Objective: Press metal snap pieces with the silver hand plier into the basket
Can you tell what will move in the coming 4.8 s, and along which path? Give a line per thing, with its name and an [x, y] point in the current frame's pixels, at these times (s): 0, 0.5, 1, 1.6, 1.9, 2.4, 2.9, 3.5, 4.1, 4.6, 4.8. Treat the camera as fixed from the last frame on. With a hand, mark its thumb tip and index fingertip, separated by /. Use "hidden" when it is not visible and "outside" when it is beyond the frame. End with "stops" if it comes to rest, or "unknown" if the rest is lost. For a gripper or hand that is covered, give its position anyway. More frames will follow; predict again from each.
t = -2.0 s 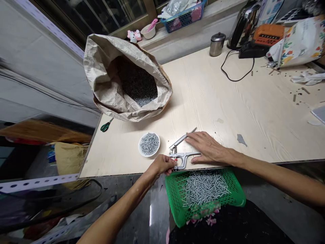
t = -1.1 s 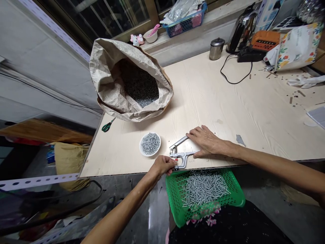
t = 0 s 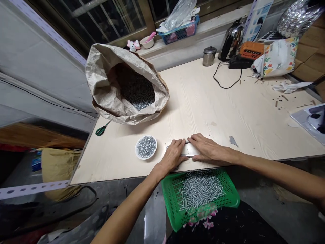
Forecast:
silver hand plier: [187, 152] [185, 151] [176, 158] [172, 156] [173, 155] [173, 156] [173, 155] [173, 155] [175, 156] stops
left hand: [189, 156]/[189, 142] [187, 154]/[187, 147] [167, 163]/[166, 166] [163, 161]/[163, 166] [166, 164]/[167, 164] [143, 142]/[143, 146] [145, 145]/[147, 145] [142, 149]/[143, 148] [166, 160]/[165, 162] [173, 162]/[171, 164] [174, 165]/[171, 168]
right hand: [193, 157]/[187, 144] [190, 153]/[188, 144] [192, 139]/[187, 140] [190, 138]/[188, 141] [191, 137]/[188, 140] [191, 137]/[188, 140] [191, 137]/[188, 139] [190, 137]/[187, 138] [185, 155]/[186, 157] stops

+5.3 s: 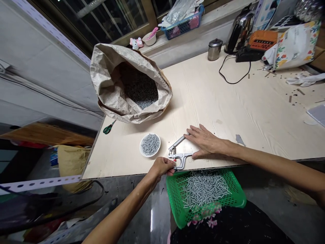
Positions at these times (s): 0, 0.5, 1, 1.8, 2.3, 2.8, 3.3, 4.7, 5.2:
silver hand plier: [181, 155] [181, 156] [189, 150] [183, 142] [181, 155] [178, 154] stops
left hand: [178, 163]/[175, 166] [176, 163]/[175, 167] [190, 157]/[190, 141] [192, 156]/[193, 151] [179, 158]/[176, 158] [167, 158]/[167, 162] [154, 149]/[155, 150] [152, 142]/[152, 143] [162, 154]/[161, 152]
right hand: [193, 158]/[184, 136] [193, 156]/[185, 142] [196, 157]/[187, 140] [195, 142]/[192, 136] [192, 131]/[190, 134] [192, 131]/[190, 135] [192, 132]/[190, 136] [192, 132]/[190, 135] [188, 142]/[189, 141]

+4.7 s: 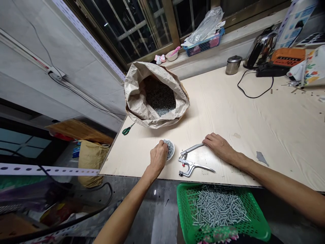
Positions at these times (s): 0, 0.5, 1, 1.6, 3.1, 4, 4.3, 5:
silver hand plier: [190, 163] [190, 163] [193, 161] [194, 161] [203, 160] [192, 157] [193, 162] [193, 163]
left hand: [166, 147]/[167, 148] [177, 160]/[175, 158] [186, 166]/[184, 168] [191, 168]/[187, 169] [204, 167]/[205, 151] [208, 171]/[212, 167] [190, 165]/[187, 166] [180, 168]/[180, 166]
right hand: [207, 143]/[205, 145] [203, 152]/[203, 151] [206, 164]/[207, 168] [207, 163]/[207, 167] [208, 168]/[201, 149] [206, 143]/[208, 145] [205, 142]/[205, 144] [205, 143]/[205, 145]

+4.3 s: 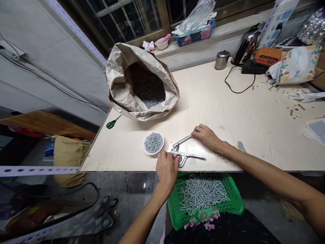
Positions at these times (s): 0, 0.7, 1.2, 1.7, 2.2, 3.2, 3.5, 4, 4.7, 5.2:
silver hand plier: [182, 154] [182, 154] [181, 154] [181, 154] [181, 155] [181, 158] [182, 159] [182, 158] [189, 154] [195, 146]
left hand: [179, 156]/[176, 158] [169, 159]/[169, 158] [155, 147]/[155, 148] [152, 143]/[151, 145] [174, 156]/[172, 158] [174, 164]/[171, 167] [175, 164]/[171, 167] [174, 164]/[171, 168] [186, 161]/[186, 151] [197, 146]/[193, 146]
right hand: [193, 135]/[194, 137] [193, 135]/[193, 137] [193, 135]/[193, 137] [193, 136]/[193, 137] [194, 135]/[194, 137] [193, 140]/[192, 139] [194, 167]/[189, 139] [196, 162]/[191, 141] [196, 163]/[190, 148] [196, 145]/[199, 146]

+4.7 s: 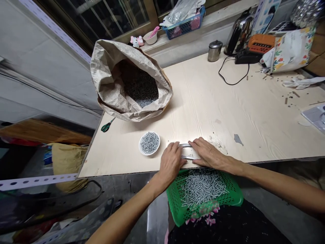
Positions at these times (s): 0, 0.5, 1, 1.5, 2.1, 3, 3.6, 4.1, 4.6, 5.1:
silver hand plier: [186, 152] [192, 143] [174, 144] [177, 148] [181, 151] [181, 145] [181, 146] [181, 145] [181, 148] [181, 149]
left hand: [184, 159]/[183, 150] [194, 143]/[190, 143] [193, 155]/[193, 143] [197, 150]/[197, 141] [180, 157]/[176, 162] [168, 166]/[171, 164] [149, 147]/[152, 146] [164, 151]/[164, 149] [177, 155]/[177, 156] [178, 155]/[178, 156]
right hand: [194, 160]/[187, 145] [192, 142]/[195, 142] [190, 138]/[183, 130] [182, 126]/[183, 130] [194, 146]/[189, 146] [194, 140]/[191, 142] [194, 140]/[190, 142] [194, 139]/[191, 142] [195, 144]/[191, 145] [197, 145]/[191, 146]

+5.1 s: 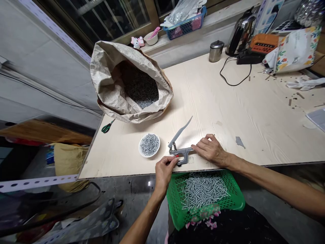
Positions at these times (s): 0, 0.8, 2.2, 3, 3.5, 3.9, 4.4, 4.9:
silver hand plier: [181, 151] [182, 154] [185, 154] [191, 146] [192, 146] [184, 155] [182, 153] [181, 154]
left hand: [178, 158]/[178, 158] [183, 162]/[180, 167] [184, 162]/[178, 168] [194, 151]/[192, 138] [193, 149]/[188, 137] [175, 159]/[173, 164] [176, 160]/[175, 166] [166, 159]/[167, 160]
right hand: [197, 147]/[191, 148] [196, 148]/[195, 151] [197, 155]/[189, 137] [200, 151]/[196, 140] [200, 154]/[192, 135] [195, 157]/[192, 151] [192, 152]/[193, 153] [191, 152]/[193, 154]

